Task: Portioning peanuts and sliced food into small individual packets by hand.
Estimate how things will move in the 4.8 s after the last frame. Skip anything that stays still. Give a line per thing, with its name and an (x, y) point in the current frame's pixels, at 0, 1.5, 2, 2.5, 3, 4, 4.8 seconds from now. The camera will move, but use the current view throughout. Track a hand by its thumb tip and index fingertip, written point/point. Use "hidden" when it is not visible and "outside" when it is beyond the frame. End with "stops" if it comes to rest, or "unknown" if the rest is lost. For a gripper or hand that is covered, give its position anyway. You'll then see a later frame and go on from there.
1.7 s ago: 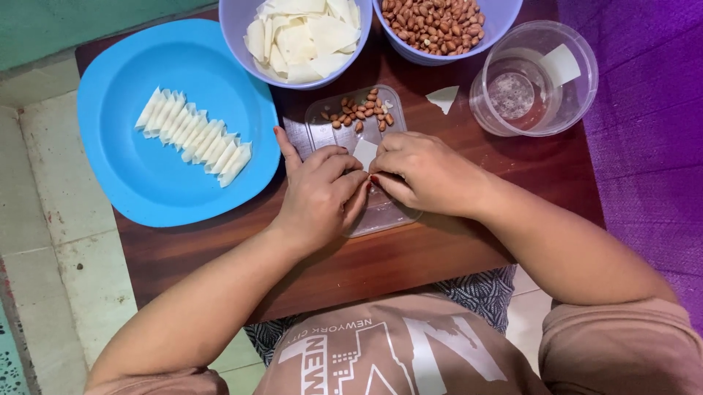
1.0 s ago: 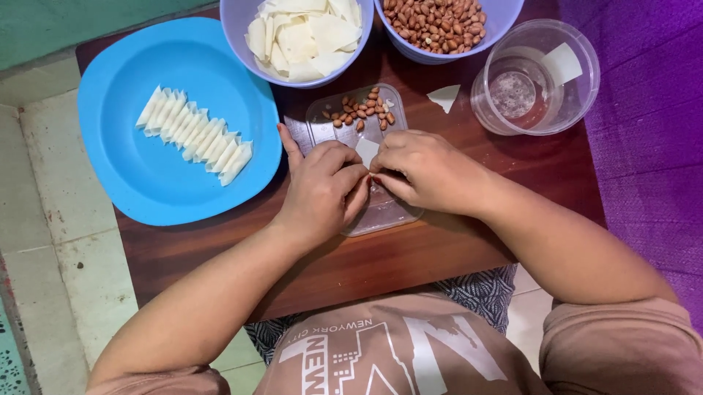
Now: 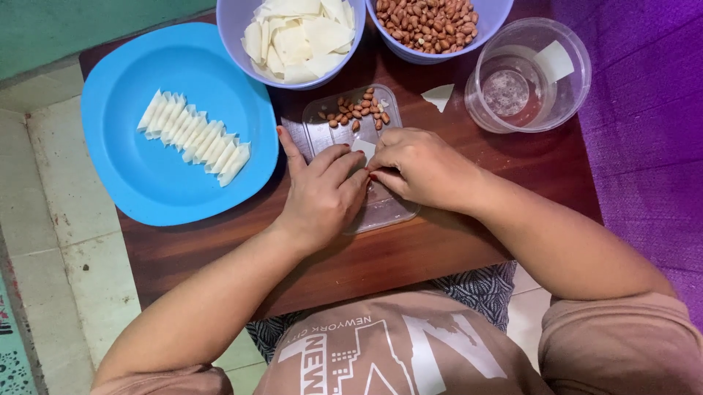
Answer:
white pastry wrapper: (364, 151) (361, 158) (361, 161) (366, 165) (361, 161) (375, 167) (373, 166)
left hand: (367, 172)/(366, 169) (367, 171)/(361, 168) (367, 169)/(362, 166) (367, 170)/(360, 166) (366, 167)/(363, 162) (361, 185)/(363, 168) (359, 186)/(361, 167)
right hand: (378, 175)/(380, 173) (378, 173)/(379, 168) (384, 169)/(376, 166) (391, 162)/(377, 162) (381, 169)/(378, 166) (543, 85)/(512, 63) (524, 71)/(549, 65)

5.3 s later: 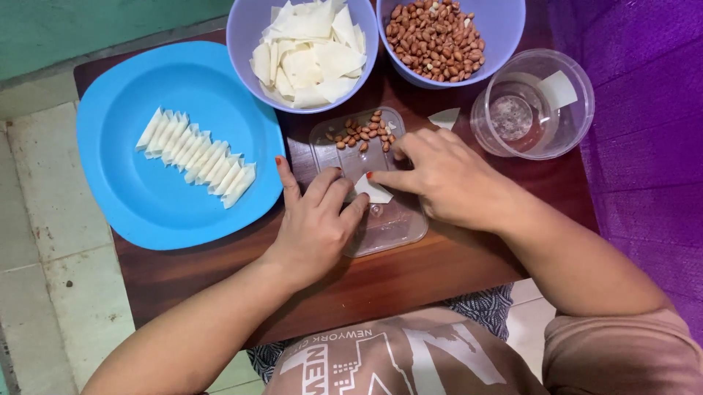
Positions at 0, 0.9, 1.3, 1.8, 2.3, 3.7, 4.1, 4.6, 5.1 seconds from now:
left hand: (361, 211)/(362, 190) (361, 214)/(361, 188) (362, 202)/(367, 199) (363, 204)/(367, 198) (372, 204)/(366, 188) (371, 191)/(362, 180) (379, 197)/(361, 168) (366, 181)/(362, 171) (357, 189)/(365, 194)
right hand: (412, 186)/(376, 174) (404, 186)/(372, 168) (381, 185)/(384, 168) (375, 183)/(386, 167) (382, 159)/(388, 153) (383, 181)/(383, 173) (377, 190)/(384, 183) (376, 182)/(381, 181) (373, 190)/(359, 155)

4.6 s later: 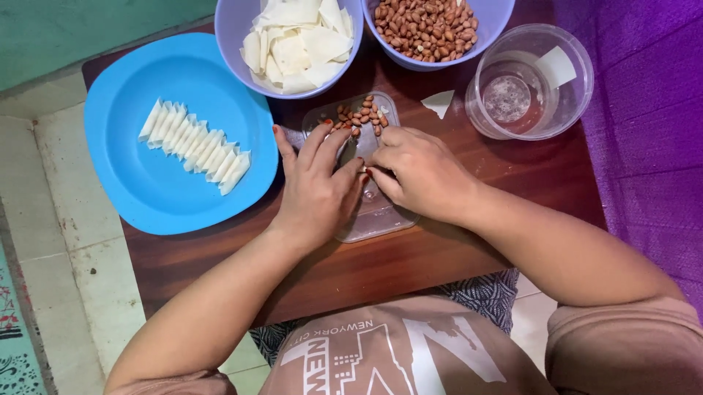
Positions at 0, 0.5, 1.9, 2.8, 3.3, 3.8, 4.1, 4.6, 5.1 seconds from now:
white pastry wrapper: (365, 169) (366, 172) (354, 174) (62, 107) (117, 117) (124, 113) (125, 115) (126, 114) (131, 125)
left hand: (364, 168)/(360, 159) (351, 175)/(359, 180) (353, 175)/(355, 165) (110, 106)/(107, 90) (138, 115)/(138, 105) (138, 118)/(143, 102) (141, 118)/(148, 104) (141, 119)/(150, 104) (141, 116)/(146, 94)
right hand: (373, 169)/(380, 169) (364, 174)/(350, 140) (363, 173)/(349, 138) (386, 149)/(362, 141) (379, 158)/(362, 158) (374, 170)/(363, 168) stops

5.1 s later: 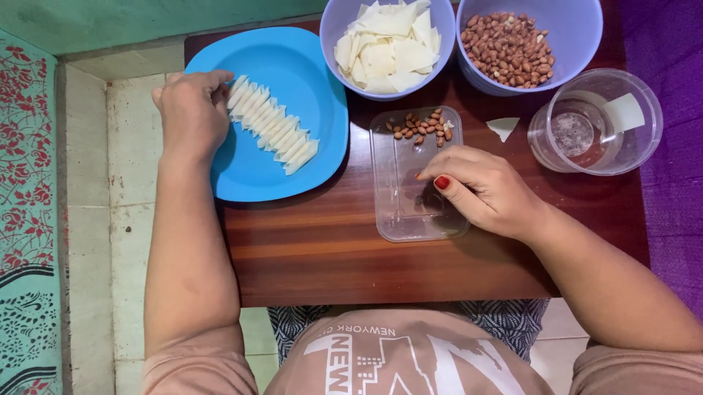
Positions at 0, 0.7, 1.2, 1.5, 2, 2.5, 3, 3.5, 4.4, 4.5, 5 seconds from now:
white pastry wrapper: hidden hidden hidden hidden (413, 87) (419, 158) (418, 188) (413, 195) (417, 195) (419, 195) (423, 193)
left hand: (220, 94)/(230, 75) (232, 78)/(231, 63) (374, 36)/(385, 31) (403, 22)/(397, 4) (411, 99)/(408, 84) (423, 173)/(427, 135) (418, 199)/(421, 174) (400, 191)/(406, 196) (402, 178)/(408, 177) (405, 190)/(411, 183) (417, 215)/(424, 206)
right hand: (438, 183)/(426, 182) (436, 185)/(442, 190) (437, 183)/(428, 173) (436, 185)/(430, 177) (445, 177)/(439, 161) (446, 172)/(437, 145) (428, 187)/(432, 191) (436, 192)/(439, 198) (452, 187)/(438, 195) (456, 185)/(437, 192) (459, 158)/(450, 150)

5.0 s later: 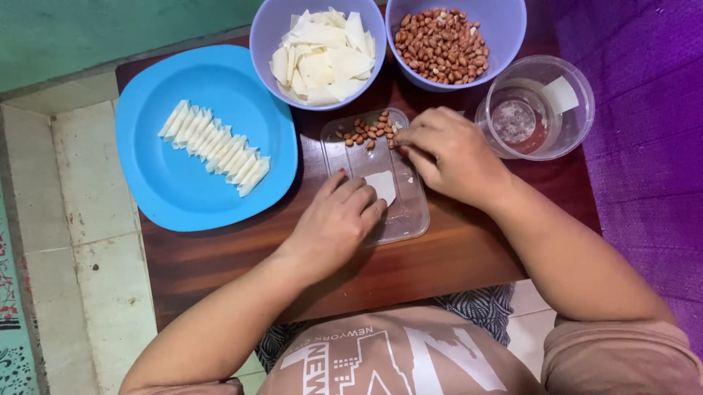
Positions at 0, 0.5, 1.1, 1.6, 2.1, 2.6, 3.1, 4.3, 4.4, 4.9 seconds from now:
white pastry wrapper: (380, 187) (370, 183) (372, 176) (371, 175) (372, 175) (367, 172) (366, 173) (368, 175) stops
reddish-brown peanut: (391, 144) (396, 137) (395, 146) (392, 151) (391, 150) (372, 184) hidden hidden hidden hidden
left hand: (377, 209)/(383, 200) (369, 203)/(371, 194) (361, 192)/(365, 180) (370, 201)/(370, 190) stops
right hand: (410, 149)/(400, 141) (414, 133)/(400, 130) (403, 148)/(403, 142) (399, 154)/(402, 147) (397, 155)/(400, 147) (377, 184)/(378, 177) (374, 187)/(377, 184) (376, 191)/(375, 186) (377, 190)/(378, 186) (388, 181)/(374, 181)

